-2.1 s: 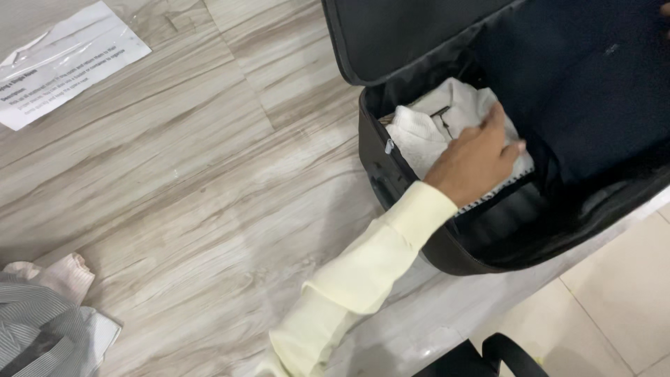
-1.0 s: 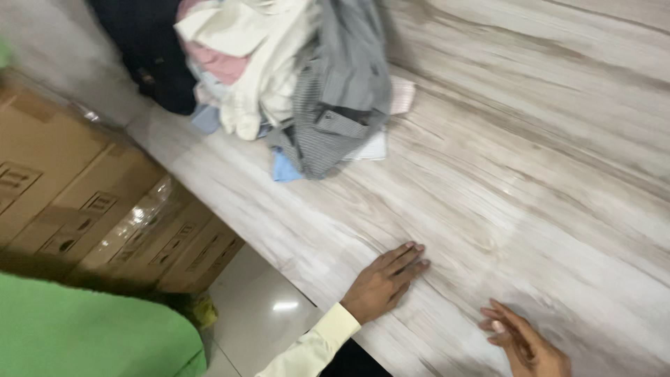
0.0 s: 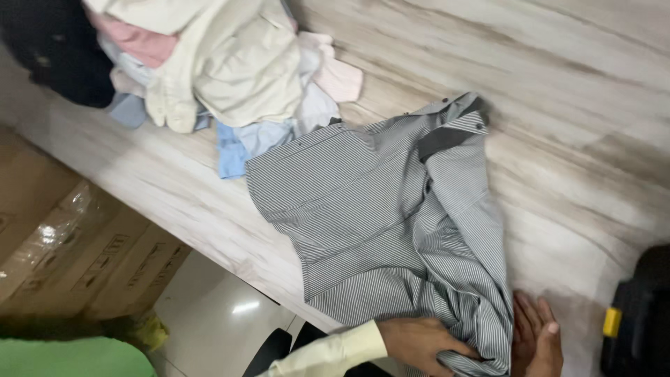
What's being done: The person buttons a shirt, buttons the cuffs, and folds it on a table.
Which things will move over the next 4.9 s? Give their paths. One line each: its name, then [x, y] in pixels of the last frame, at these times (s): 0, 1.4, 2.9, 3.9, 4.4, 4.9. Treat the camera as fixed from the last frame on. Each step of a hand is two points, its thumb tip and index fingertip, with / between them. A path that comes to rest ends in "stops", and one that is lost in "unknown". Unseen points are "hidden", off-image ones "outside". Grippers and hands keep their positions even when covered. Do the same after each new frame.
grey striped shirt: [403, 225] [471, 270] [470, 264] [481, 252] [473, 254] [490, 249]
left hand: outside/[478, 354] [455, 357]/[466, 341] [524, 163]/[492, 153] [512, 211]/[520, 189] [536, 178]/[523, 147] [601, 115]/[580, 125]
right hand: [554, 319]/[545, 300] [487, 288]/[505, 278] outside [567, 347]/[582, 337] [544, 309]/[573, 308] [559, 305]/[593, 308]

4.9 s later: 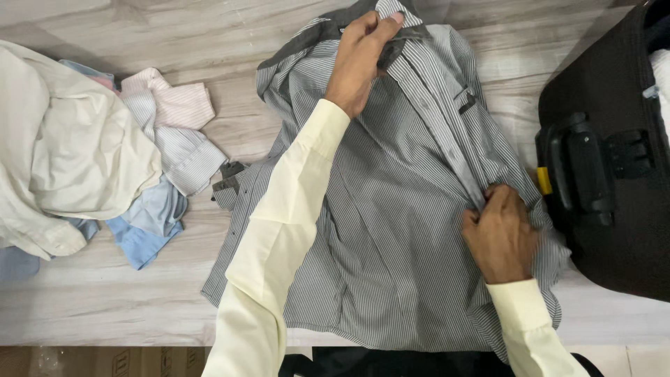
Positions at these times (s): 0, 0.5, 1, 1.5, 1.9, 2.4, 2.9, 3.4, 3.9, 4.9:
grey striped shirt: [393, 194] [406, 189] [404, 187] [387, 196] [361, 201] [341, 195] [330, 191] [336, 196] [356, 200] [380, 196]
left hand: [393, 17]/[386, 35] [347, 2]/[349, 11] [357, 76]/[362, 80] [354, 112]/[346, 108] [230, 217]/[214, 198] [232, 281]/[225, 274] [289, 365]/[297, 347] [331, 347]/[335, 329] [179, 169]/[170, 164] [258, 147]/[246, 120]
right hand: [469, 212]/[496, 198] [609, 343]/[607, 324] [445, 328]/[432, 315] [448, 359]/[434, 341] [371, 289]/[361, 269] [238, 114]/[251, 89] [250, 50]/[250, 34] [320, 95]/[331, 92] [349, 172]/[360, 136] [374, 165]/[389, 130]

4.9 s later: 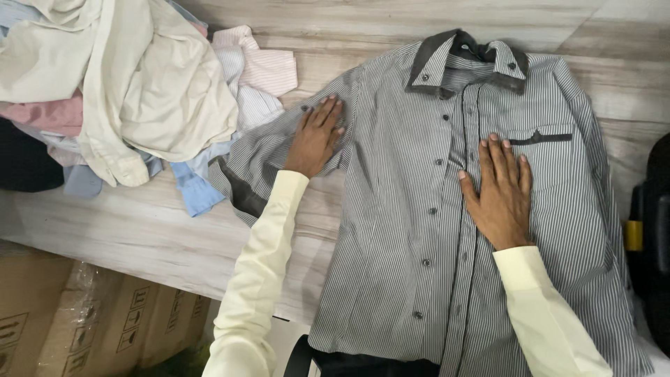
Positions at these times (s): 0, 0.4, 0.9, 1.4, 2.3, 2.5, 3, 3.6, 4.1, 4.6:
grey striped shirt: [461, 209] [457, 208] [448, 209] [464, 208] [475, 222] [470, 223] [469, 225] [468, 233] stops
left hand: [344, 132]/[341, 103] [281, 192]/[279, 165] [291, 207]/[297, 182] [337, 188]/[341, 162] [434, 308]/[433, 304] [434, 307]/[431, 305] [440, 310]/[436, 303] [440, 310]/[441, 304] stops
right hand: [462, 176]/[486, 144] [460, 175]/[483, 143] [459, 174]/[480, 149] [476, 157]/[501, 129] [460, 307]/[486, 293] [460, 308]/[482, 293] [493, 300]/[502, 296] [454, 324]/[462, 316] [453, 321]/[459, 309] [448, 327]/[454, 311]

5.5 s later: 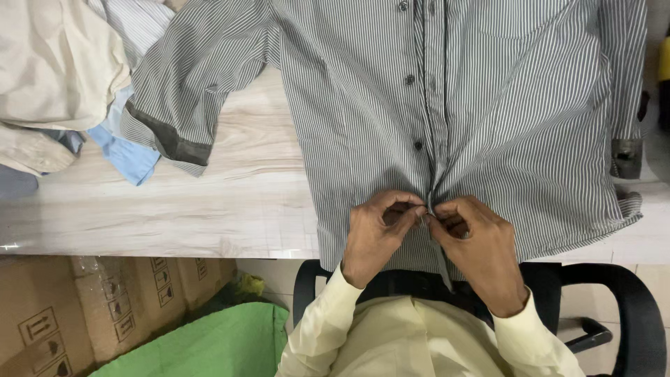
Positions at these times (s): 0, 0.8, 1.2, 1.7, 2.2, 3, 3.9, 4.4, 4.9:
grey striped shirt: [434, 110] [439, 113] [437, 117] [438, 116] [432, 99] [434, 80] [436, 80] [431, 88] [435, 91]
left hand: [419, 210]/[420, 201] [426, 213]/[417, 206] [420, 210]/[416, 207] [420, 214]/[413, 207] [407, 222]/[371, 174] [401, 151]/[378, 111] [427, 116]/[424, 81] [404, 160]/[407, 136] [419, 158]/[417, 151]
right hand: [433, 224]/[443, 213] [431, 218]/[438, 207] [428, 218]/[437, 204] [432, 210]/[436, 202] [476, 216]/[503, 176] [489, 147]/[526, 102] [443, 188]/[483, 128] [436, 163]/[448, 149] [438, 166]/[443, 152]

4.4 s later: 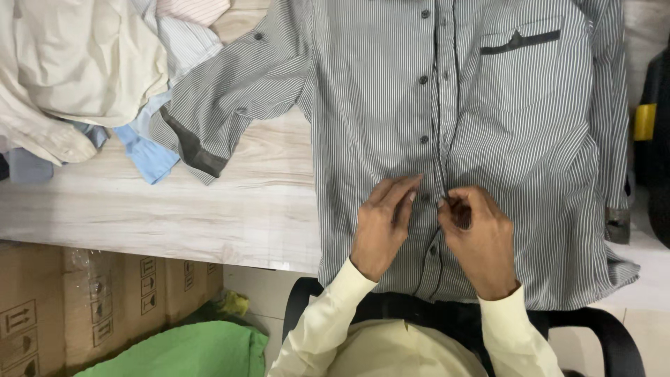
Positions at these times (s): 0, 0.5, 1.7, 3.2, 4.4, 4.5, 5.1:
left hand: [414, 197]/[419, 176] [427, 197]/[426, 190] [428, 203]/[422, 198] [418, 150]/[416, 139] [431, 149]/[428, 143] [431, 150]/[428, 143] [431, 153]/[423, 152]
right hand: [442, 204]/[455, 192] [444, 207]/[450, 195] [438, 208]/[444, 194] [426, 163]/[453, 143] [447, 162]/[449, 151] [450, 161]/[448, 151] [436, 161]/[445, 150]

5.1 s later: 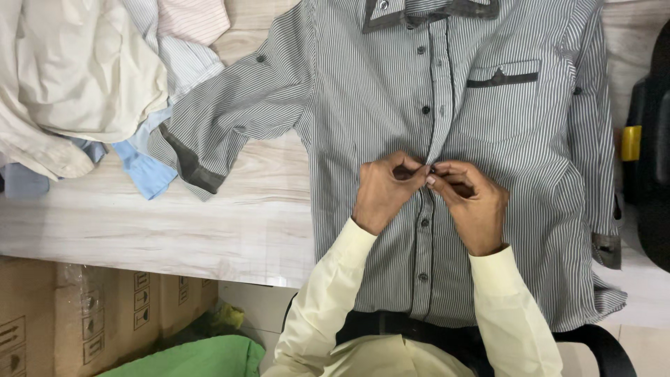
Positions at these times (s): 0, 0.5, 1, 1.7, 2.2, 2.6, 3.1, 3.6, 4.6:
grey striped shirt: [438, 157] [434, 156] [429, 172] [427, 183] [425, 177] [427, 178] stops
left hand: [427, 170]/[419, 168] [421, 169]/[413, 165] [395, 209]/[358, 165] [407, 172]/[406, 157] [407, 158]/[405, 152] [416, 157]/[412, 150] [417, 159]/[415, 155] [419, 160]/[412, 154] [418, 161]/[404, 136]
right hand: [431, 178]/[440, 167] [442, 165]/[438, 164] [437, 225]/[469, 183] [417, 177]/[447, 145] [442, 168]/[447, 158] [431, 169]/[435, 154] [432, 167]/[434, 155] [426, 169]/[429, 157] [431, 162]/[431, 155]

